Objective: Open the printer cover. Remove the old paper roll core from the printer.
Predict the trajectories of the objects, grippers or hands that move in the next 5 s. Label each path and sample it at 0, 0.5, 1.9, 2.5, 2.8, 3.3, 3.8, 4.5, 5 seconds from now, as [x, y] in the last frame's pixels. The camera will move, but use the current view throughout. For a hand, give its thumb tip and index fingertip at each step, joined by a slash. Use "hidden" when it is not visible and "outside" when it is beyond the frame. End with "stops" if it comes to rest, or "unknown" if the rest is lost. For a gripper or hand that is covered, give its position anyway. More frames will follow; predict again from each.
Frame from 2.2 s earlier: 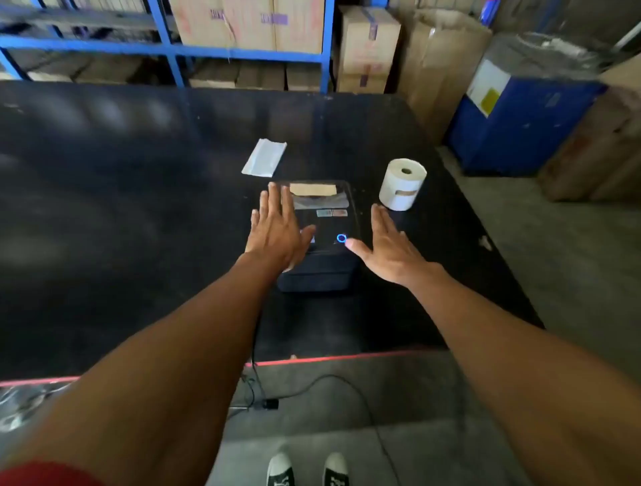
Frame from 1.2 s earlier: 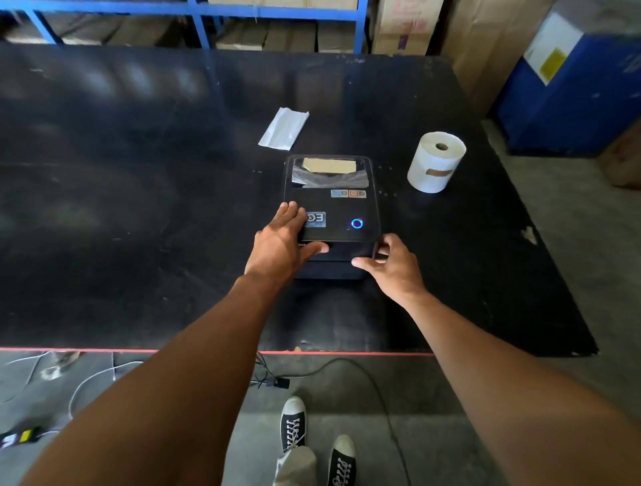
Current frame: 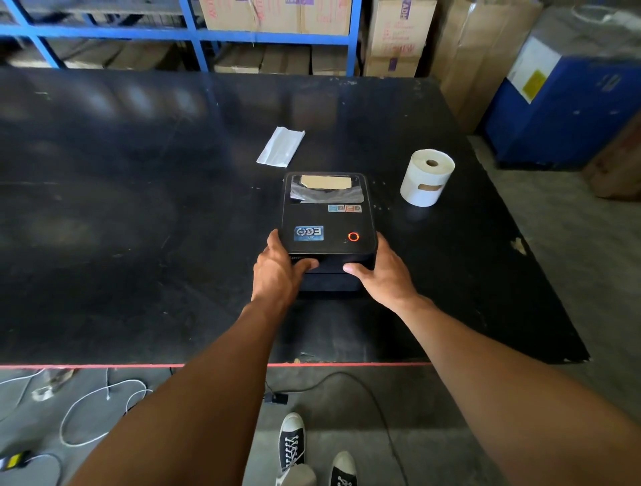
black printer cover: [327, 215] [328, 214] [324, 218] [326, 219] [326, 217] [325, 220] [326, 215] [327, 160] [326, 142]
left hand: [315, 260]/[279, 235] [317, 257]/[279, 233] [311, 259]/[278, 239] [311, 260]/[279, 236] [310, 254]/[276, 228] [306, 268]/[282, 257] [305, 256]/[267, 235] [299, 154]/[281, 163] [299, 116]/[290, 132]
right hand: [345, 265]/[363, 234] [348, 262]/[364, 234] [337, 265]/[365, 244] [342, 261]/[363, 244] [340, 257]/[364, 237] [348, 279]/[366, 266] [346, 260]/[363, 258] [354, 155]/[366, 157] [360, 117]/[369, 134]

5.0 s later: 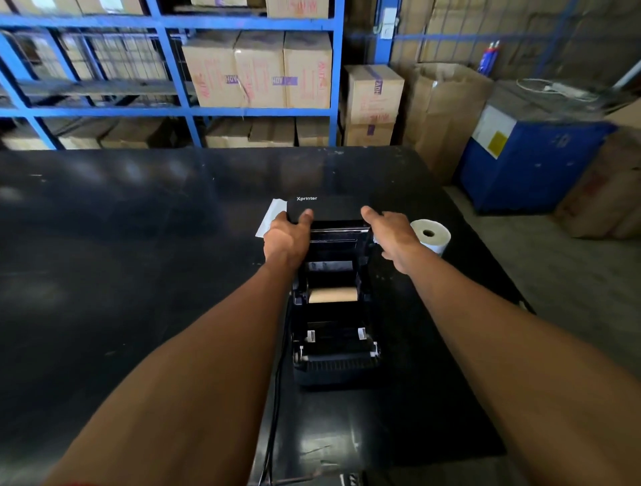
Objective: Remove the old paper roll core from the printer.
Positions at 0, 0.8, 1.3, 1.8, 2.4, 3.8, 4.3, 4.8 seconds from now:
brown cardboard roll core: [333, 295] [333, 295] [333, 295] [332, 294] [331, 295] [448, 303] [472, 352] [451, 343]
flat black spindle end plate: hidden hidden hidden [361, 287] [359, 285] [488, 313] [508, 359] hidden
flat black spindle end plate: hidden hidden hidden [305, 288] [306, 289] hidden [444, 349] [422, 340]
left hand: [306, 209]/[296, 221] [305, 189]/[290, 201] [297, 194]/[279, 208] [305, 304]/[298, 281] [311, 301]/[304, 287] [434, 285]/[423, 297] [473, 338]/[458, 347] [449, 331]/[441, 339]
right hand: [364, 207]/[371, 217] [357, 190]/[373, 203] [367, 188]/[379, 206] [362, 301]/[366, 273] [355, 302]/[354, 286] [480, 295]/[480, 304] [495, 342]/[494, 352] [483, 368]/[497, 358]

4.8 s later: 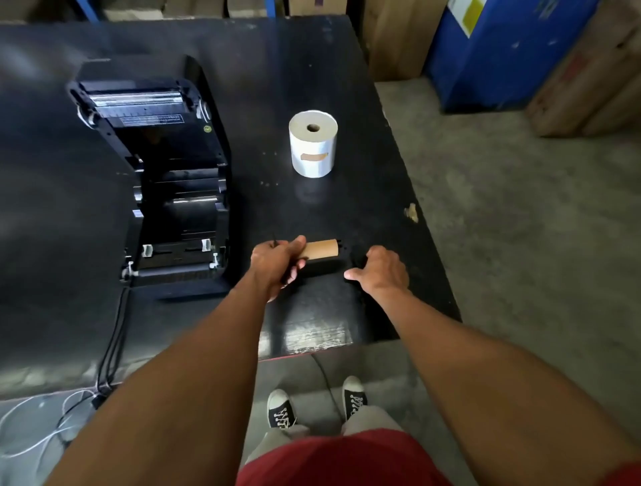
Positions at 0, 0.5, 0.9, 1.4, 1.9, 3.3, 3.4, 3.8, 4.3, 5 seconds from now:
brown cardboard roll core: [314, 251] [317, 243] [320, 233] [302, 232] [298, 238] [323, 260] stops
black plastic spindle: [340, 246] [340, 237] [345, 226] [348, 261] stops
flat black spindle end plate: [274, 248] [278, 243] hidden hidden hidden [300, 276] stops
left hand: [306, 238]/[297, 247] [305, 233]/[298, 243] [308, 227]/[305, 235] [286, 228]/[284, 235] [283, 233]/[281, 240] [301, 274]/[284, 265] [301, 274]/[281, 268] [300, 268]/[284, 265] [290, 247]/[283, 252] [284, 204]/[283, 201]
right hand: [347, 273]/[367, 262] [356, 246]/[368, 249] [348, 223]/[346, 231] [341, 247]/[338, 248] [333, 246]/[346, 247] [312, 264]/[333, 256] [312, 265]/[331, 257] [313, 263]/[334, 257] [326, 262]/[338, 261] [351, 185]/[349, 172]

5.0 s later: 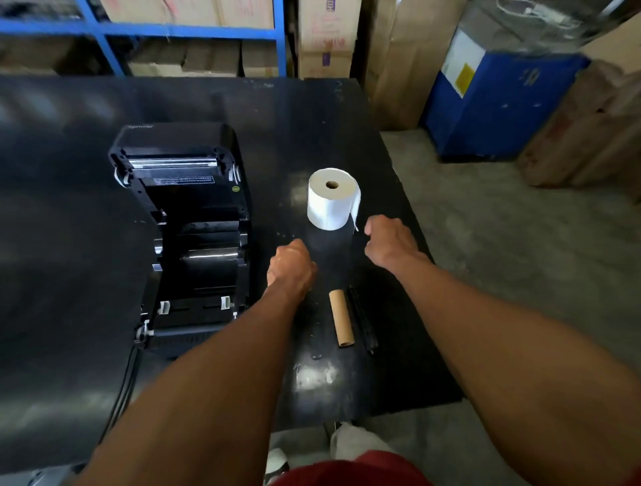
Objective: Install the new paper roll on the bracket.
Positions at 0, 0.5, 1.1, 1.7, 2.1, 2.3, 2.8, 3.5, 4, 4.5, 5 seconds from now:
white paper roll: [332, 198] [333, 195] [331, 197] [335, 195] [346, 205] [347, 219] [322, 291] [316, 283] [319, 261] [323, 253] [317, 245]
small brown tape strip: hidden hidden hidden [335, 190] [358, 190] [362, 205] [334, 269] [327, 273] [353, 234] [357, 221] [366, 244]
left hand: [305, 261]/[303, 257] [319, 230]/[312, 217] [321, 226]/[314, 221] [333, 219]/[316, 212] [339, 212]/[302, 195] [338, 227]/[305, 189] [302, 276]/[286, 243] [301, 273]/[285, 242] [305, 250]/[298, 236] [309, 230]/[309, 232] [302, 218]/[305, 240]
right hand: [371, 244]/[369, 231] [373, 215]/[349, 185] [340, 216]/[332, 189] [335, 205]/[344, 196] [350, 207]/[349, 207] [351, 225]/[350, 223] [324, 297]/[336, 295] [330, 266]/[326, 266] [351, 228]/[351, 224] [353, 224]/[352, 219] [364, 248]/[365, 244]

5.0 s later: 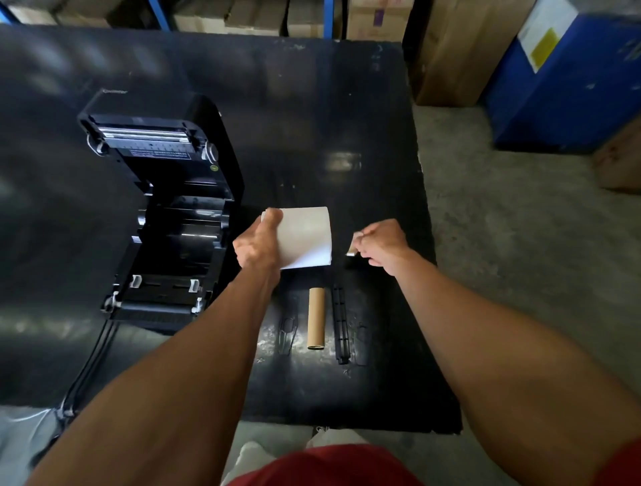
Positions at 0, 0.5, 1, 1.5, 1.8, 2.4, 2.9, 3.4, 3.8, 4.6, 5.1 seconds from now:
black plastic spindle: [340, 325] [340, 325] [340, 325] [339, 313] [338, 306] [352, 246] [347, 244] [349, 256] [358, 258] [343, 250] [338, 255]
white paper roll: [298, 238] [307, 232] [289, 237] [269, 257] [271, 243] [284, 236] [295, 245] [294, 258] [304, 264] [303, 255] [298, 260]
small brown tape strip: [354, 243] [357, 259] stops
left hand: [280, 208]/[283, 231] [289, 206]/[292, 210] [270, 206]/[272, 212] [251, 222]/[250, 232] [250, 214]/[242, 232] [261, 207]/[259, 217] [277, 212]/[270, 231] [254, 210]/[270, 244] [297, 240]/[294, 249] [276, 238]/[283, 240] [282, 234]/[278, 246]
right hand: [356, 245]/[357, 243] [357, 256]/[382, 241] [350, 259]/[365, 254] [315, 312]/[333, 306] [332, 330]/[341, 319] [363, 258]/[367, 246] [331, 232]/[361, 223] [311, 252]/[371, 237] [326, 245]/[388, 240] [347, 241]/[335, 240] [338, 259]/[335, 248]

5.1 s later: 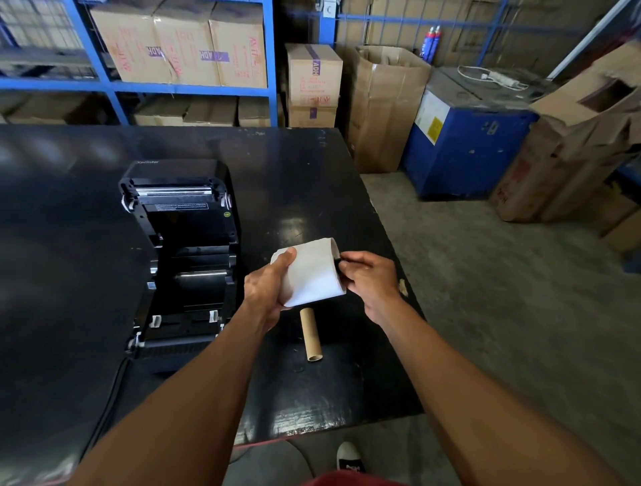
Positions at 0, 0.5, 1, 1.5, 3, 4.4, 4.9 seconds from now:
black plastic spindle: [339, 266] [333, 276] [331, 278] [334, 283] [329, 271] [328, 261] [330, 265]
flat black spindle end plate: hidden hidden hidden hidden [368, 310] [328, 264] [328, 268]
white paper roll: [309, 273] [302, 282] [300, 285] [301, 288] [298, 276] [295, 266] [296, 269]
left hand: [296, 252]/[291, 265] [293, 258]/[286, 274] [291, 266]/[285, 275] [293, 269]/[285, 280] [290, 258]/[280, 269] [286, 248]/[281, 256] [288, 250]/[281, 261]
right hand: [340, 267]/[339, 255] [333, 276]/[330, 267] [332, 282]/[329, 270] [338, 278]/[336, 272] [363, 313]/[357, 303] [330, 268]/[330, 250] [332, 273]/[328, 260]

